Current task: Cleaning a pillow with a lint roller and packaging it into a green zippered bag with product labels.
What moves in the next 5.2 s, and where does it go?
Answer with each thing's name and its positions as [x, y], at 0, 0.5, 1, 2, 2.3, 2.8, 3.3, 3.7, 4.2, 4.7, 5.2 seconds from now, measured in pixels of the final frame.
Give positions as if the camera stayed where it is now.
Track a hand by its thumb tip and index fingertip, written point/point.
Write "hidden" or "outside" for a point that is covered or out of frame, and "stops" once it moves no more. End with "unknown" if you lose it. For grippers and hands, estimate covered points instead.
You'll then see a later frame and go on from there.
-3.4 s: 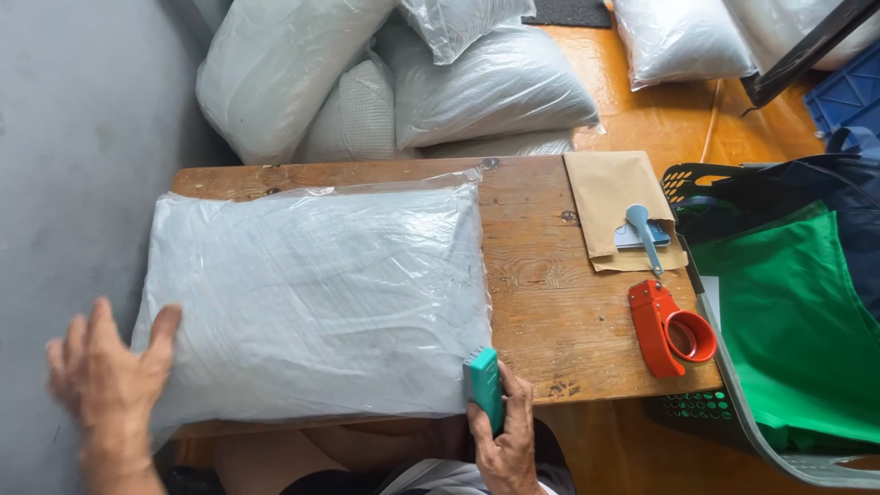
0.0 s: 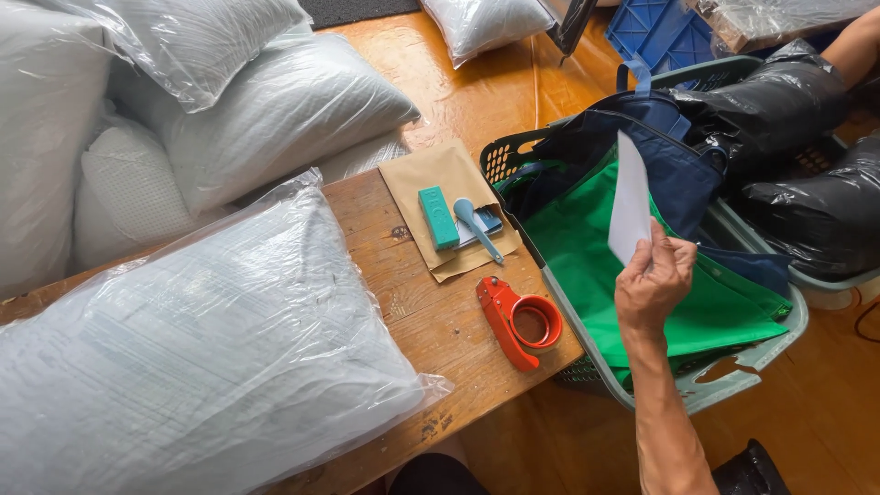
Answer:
green zippered bag: [646, 275] [646, 275] [646, 275] [646, 275] [646, 275] [635, 269] [741, 170] [229, 196] [115, 343] [55, 364] outside
white paper product label: [630, 199] [350, 307] [398, 287] [396, 255] stops
right hand: [643, 246]/[644, 225] [401, 378]/[396, 338] [417, 323]/[418, 312] [497, 296]/[499, 276] [693, 268]/[693, 268] [680, 285]/[709, 263] [813, 183]/[828, 198] [302, 214]/[307, 218] [119, 427]/[154, 422] [2, 399]/[35, 418] [302, 35]/[308, 81]

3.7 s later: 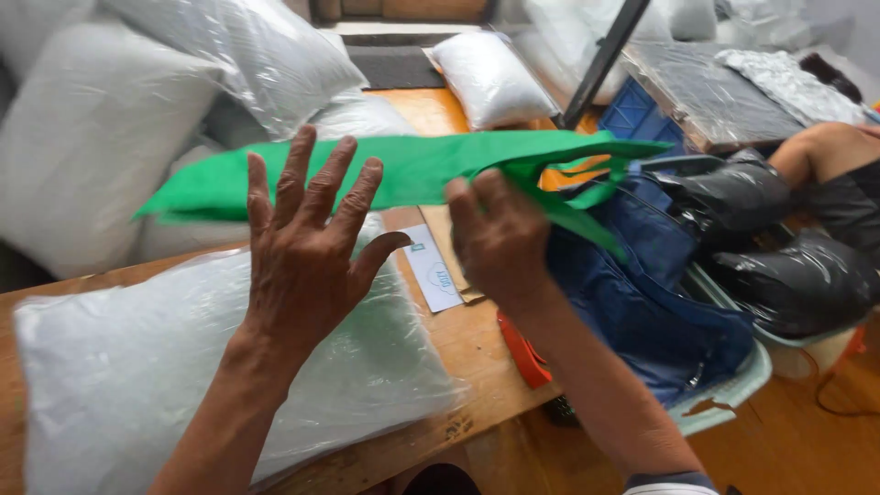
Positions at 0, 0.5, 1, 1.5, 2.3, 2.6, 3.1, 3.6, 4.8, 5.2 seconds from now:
green zippered bag: [413, 172] [221, 288] [198, 289] [144, 173] [174, 191] [193, 229] [172, 322] [186, 329] [204, 329] [199, 334]
left hand: [403, 241]/[376, 171] [208, 375]/[144, 400] [204, 332]/[202, 317] outside outside outside [229, 428]/[195, 380] [206, 390]/[211, 394] outside/[92, 465] [413, 401]/[402, 377]
right hand: [463, 190]/[461, 194] [240, 348]/[267, 350] [217, 289]/[231, 309] [446, 81]/[444, 111] outside/[526, 21] [390, 149]/[424, 116] [370, 319]/[364, 282] [390, 282]/[386, 267] [438, 364]/[434, 349] [431, 359]/[433, 344]

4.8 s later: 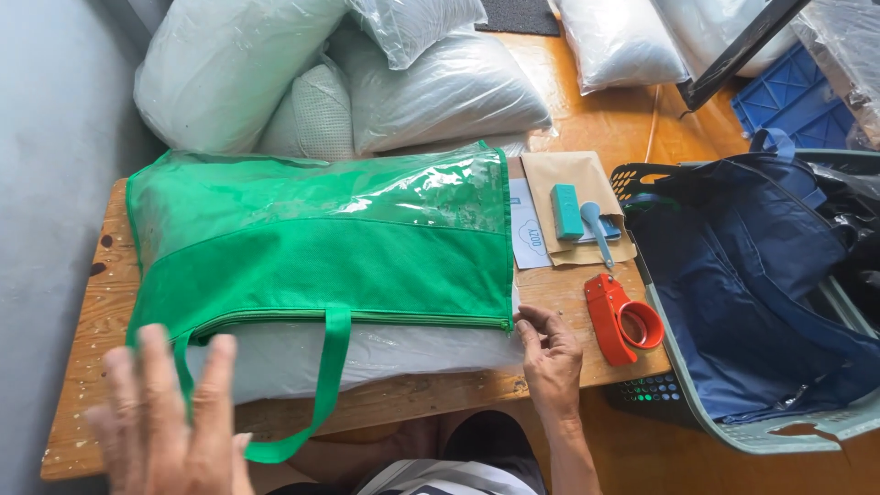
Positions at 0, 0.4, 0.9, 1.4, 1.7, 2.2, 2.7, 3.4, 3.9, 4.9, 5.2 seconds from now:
green zippered bag: [330, 245] [328, 246] [328, 247] [340, 250] [340, 255] [344, 251] [328, 257] [326, 258] [327, 254] [332, 257] [309, 248]
left hand: [253, 440]/[233, 345] [495, 354]/[490, 328] [493, 340]/[498, 343] [389, 340]/[390, 351] [290, 351]/[294, 358] [205, 375]/[213, 382] [212, 368]/[220, 370] [88, 404]/[97, 402] [184, 382]/[133, 378] [217, 362]/[155, 356] [194, 327]/[103, 292]
right hand: [521, 324]/[519, 310] [515, 318]/[518, 304] [513, 329]/[518, 331] [532, 320]/[535, 322] [532, 316]/[533, 319] [535, 291]/[529, 281] [234, 443]/[240, 435] [329, 238]/[345, 241] [323, 299]/[338, 234] [420, 245]/[408, 219] [400, 225]/[392, 214]

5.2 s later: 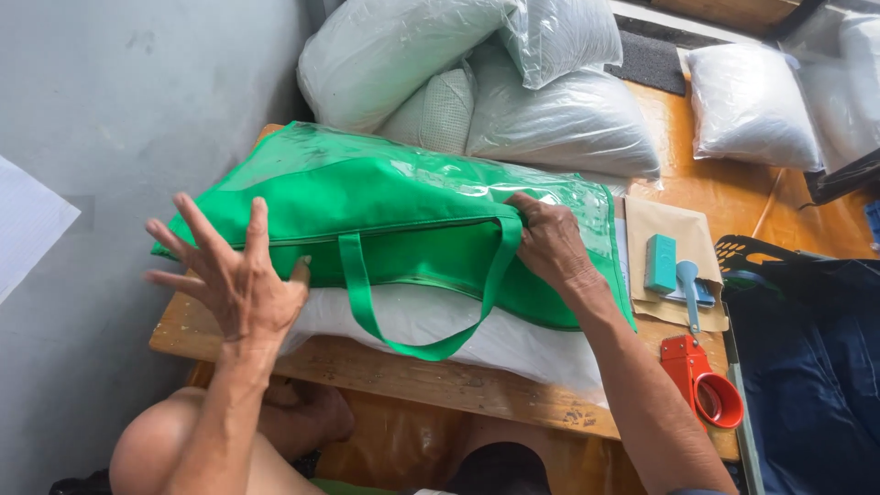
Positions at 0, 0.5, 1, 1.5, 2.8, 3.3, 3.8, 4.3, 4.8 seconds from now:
white pillow in clear plastic wrap: [433, 323] [433, 323] [433, 323] [433, 268] [439, 261] [450, 254] [451, 244] stops
green zippered bag: [419, 220] [419, 212] [423, 195] [429, 149] [409, 134] [408, 139] [408, 145] [430, 162] [437, 162]
left hand: [309, 257]/[258, 204] [363, 241]/[369, 214] [388, 229]/[373, 203] [383, 105]/[366, 110] [387, 116]/[384, 116] [400, 129]/[395, 134] [392, 158]/[390, 144] [393, 170]/[398, 148] [307, 183]/[294, 162]
right hand: [506, 223]/[501, 211] [495, 200]/[493, 219] [523, 216]/[513, 209] [425, 252]/[454, 213] [417, 319]/[457, 245] [437, 174]/[464, 148] [554, 166]/[556, 156] [598, 224]/[600, 219] [609, 223]/[612, 219]

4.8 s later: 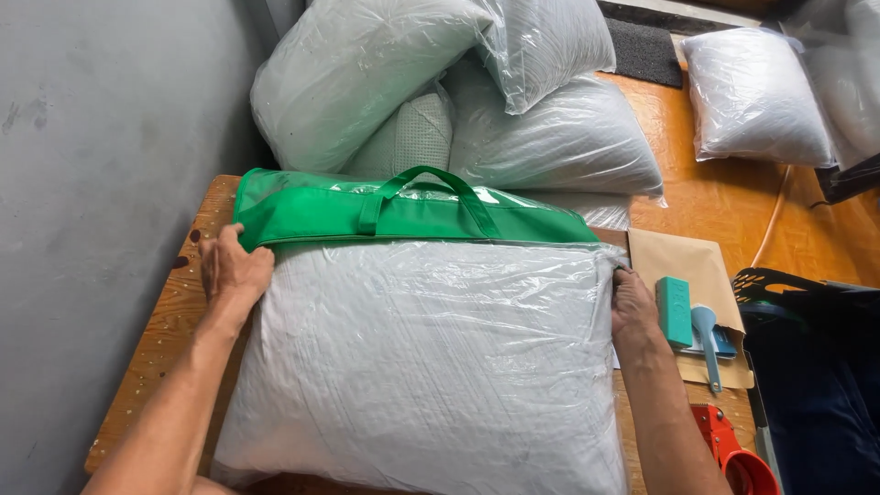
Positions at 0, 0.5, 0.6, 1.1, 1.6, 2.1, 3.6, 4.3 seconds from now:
white pillow in clear plastic wrap: [429, 360] [429, 360] [429, 360] [429, 360] [399, 310] [400, 319] [408, 303] [412, 311]
green zippered bag: [413, 213] [437, 228] [433, 231] [428, 251] [408, 209] [411, 221] [382, 223] [383, 224]
left hand: [260, 253]/[244, 227] [253, 258]/[263, 245] [245, 273]/[261, 259] [245, 302]/[237, 287] [231, 278]/[233, 275] [220, 283]/[222, 278] [440, 392]/[437, 305] [507, 364]/[541, 343]
right hand: [613, 266]/[616, 259] [653, 277]/[643, 274] [640, 304]/[631, 292] [628, 355]/[635, 335] [598, 310]/[591, 280] [595, 319]/[591, 310] [595, 252]/[595, 236] [586, 273]/[573, 267]

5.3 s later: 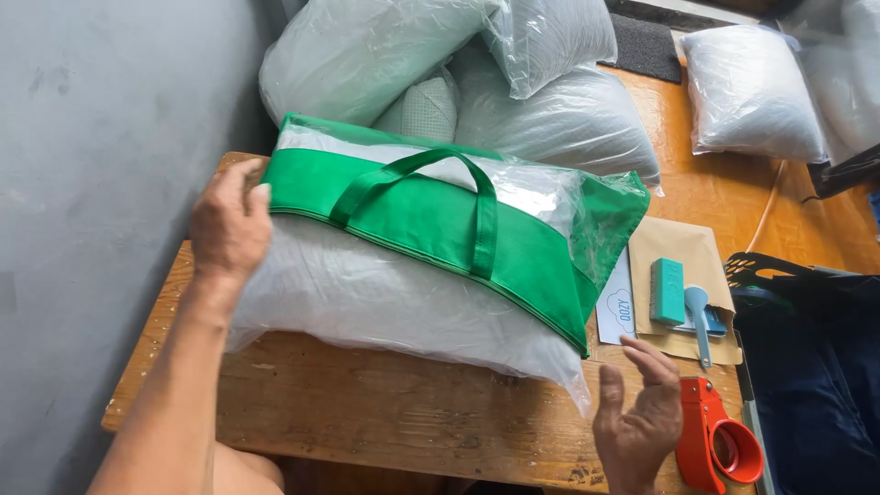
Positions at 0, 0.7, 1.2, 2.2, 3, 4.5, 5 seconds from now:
white pillow in clear plastic wrap: [413, 268] [437, 281] [432, 256] [400, 244] [450, 273] [431, 234] [431, 224]
green zippered bag: [440, 206] [444, 218] [419, 207] [403, 223] [454, 237] [425, 210] [424, 199]
left hand: [278, 197]/[273, 172] [272, 288]/[276, 276] [209, 301]/[227, 293] [513, 347]/[529, 345] [286, 309]/[284, 272] [263, 321]/[268, 323] [271, 304]/[277, 305]
right hand: [599, 368]/[619, 352] [325, 325]/[272, 304] [328, 346]/[301, 291] [572, 361]/[564, 347] [577, 363]/[636, 325] [408, 321]/[406, 313] [399, 326]/[403, 315]

